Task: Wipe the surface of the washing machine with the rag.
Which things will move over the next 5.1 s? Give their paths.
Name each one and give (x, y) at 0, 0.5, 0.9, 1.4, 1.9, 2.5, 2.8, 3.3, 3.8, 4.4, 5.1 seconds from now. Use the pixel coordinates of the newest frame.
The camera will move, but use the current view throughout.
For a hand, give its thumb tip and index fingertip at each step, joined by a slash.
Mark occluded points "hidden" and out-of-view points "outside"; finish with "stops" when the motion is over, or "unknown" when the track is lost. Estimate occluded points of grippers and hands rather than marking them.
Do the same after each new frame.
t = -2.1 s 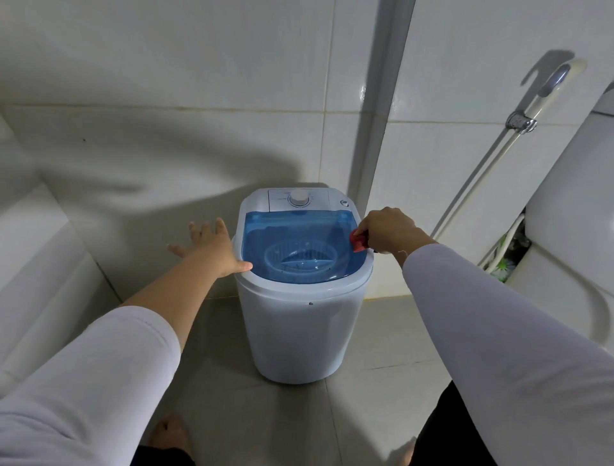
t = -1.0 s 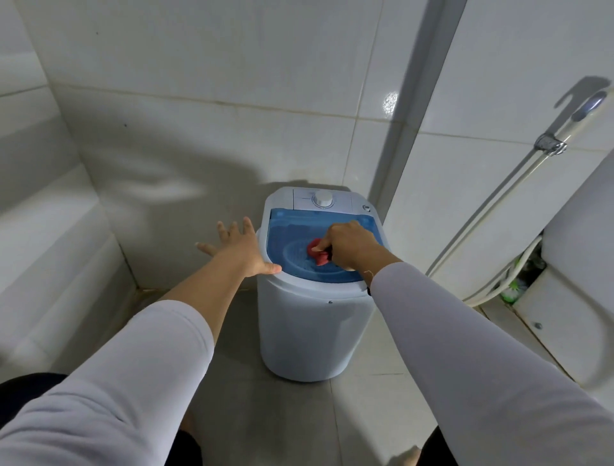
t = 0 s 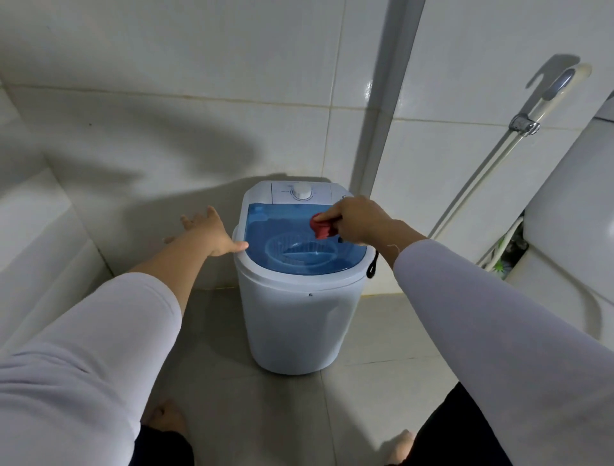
red rag with black trim: (323, 228) (262, 260) (283, 264) (322, 265) (348, 262) (323, 235) (321, 244) (314, 245) (300, 242) (317, 249) (323, 220)
left hand: (250, 245)/(204, 207) (249, 242)/(211, 205) (248, 241)/(215, 202) (249, 240)/(214, 203) (249, 241)/(216, 202) (269, 258)/(231, 210) (268, 260)/(232, 210) (266, 259)/(234, 211) (267, 259)/(238, 211) (266, 259)/(237, 209) (271, 257)/(259, 212)
right hand: (335, 222)/(314, 217) (271, 252)/(248, 250) (294, 258)/(274, 258) (331, 262)/(315, 259) (360, 258)/(341, 258) (333, 240)/(312, 219) (323, 252)/(305, 237) (310, 239)/(293, 242) (288, 237)/(284, 227) (303, 243)/(299, 242) (312, 200)/(319, 203)

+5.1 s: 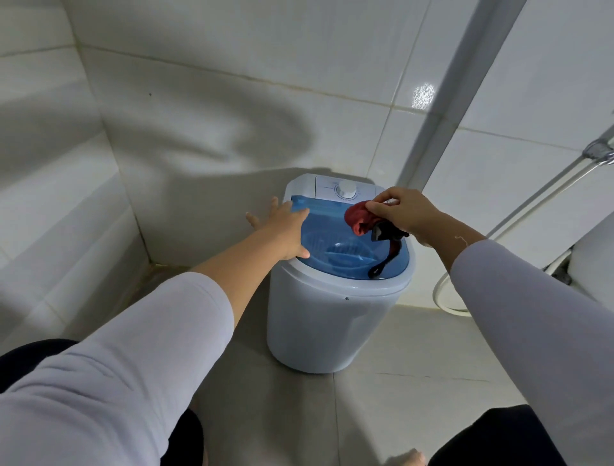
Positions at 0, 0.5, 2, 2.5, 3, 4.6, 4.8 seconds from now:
red rag with black trim: (372, 223) (363, 223) (379, 246) (377, 257) (375, 259) (359, 258) (361, 259)
left hand: (311, 253)/(305, 205) (340, 208)/(333, 215) (316, 238)/(297, 206) (316, 241)/(296, 209) (316, 238)/(297, 206) (312, 256)/(296, 214) (312, 256)/(295, 214)
right hand: (365, 201)/(370, 205) (358, 214)/(359, 204) (361, 245)/(358, 239) (357, 249)/(347, 253) (352, 254)/(350, 249) (345, 237)/(335, 244) (338, 244)/(333, 243)

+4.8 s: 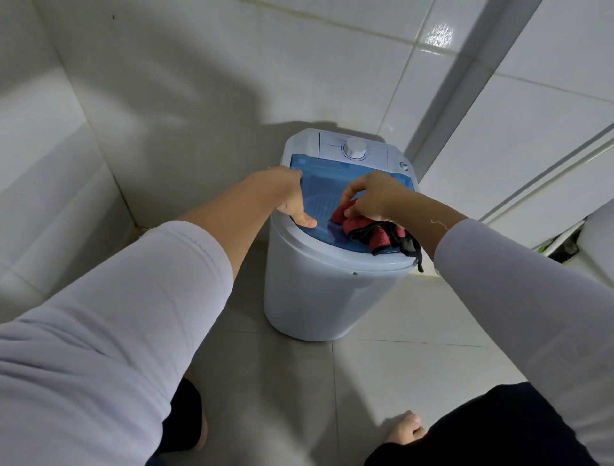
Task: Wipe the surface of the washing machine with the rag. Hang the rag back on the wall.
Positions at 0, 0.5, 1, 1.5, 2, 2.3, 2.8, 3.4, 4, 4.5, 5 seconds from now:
red rag with black trim: (372, 231) (376, 232) (382, 234) (371, 228) (374, 224) (393, 193) (388, 187) (431, 134) (399, 125) (458, 32) outside
left hand: (316, 226)/(296, 176) (314, 229)/(297, 176) (316, 225)/(298, 174) (315, 226)/(298, 174) (316, 225)/(294, 170) (321, 222)/(315, 186) (396, 126)/(384, 135) (457, 53)/(439, 66) (410, 63)/(403, 66) outside outside
right hand: (347, 214)/(341, 212) (353, 220)/(353, 222) (359, 220)/(354, 211) (346, 208)/(339, 211) (364, 197)/(348, 200) (396, 170)/(386, 159) (407, 142)/(403, 135) (511, 46)/(481, 38) (451, 82)/(437, 66) outside outside

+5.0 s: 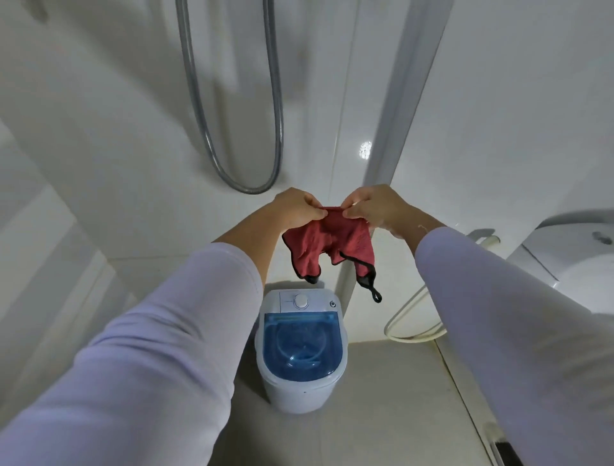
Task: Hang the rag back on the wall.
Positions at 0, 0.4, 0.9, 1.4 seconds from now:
red rag with black trim: (331, 240) (272, 165) (55, 55) (54, 65)
left hand: (328, 213)/(324, 214) (252, 117)/(252, 117) outside outside/(30, 10)
right hand: (344, 214)/(341, 210) (296, 112)/(285, 102) outside (66, 15)/(46, 11)

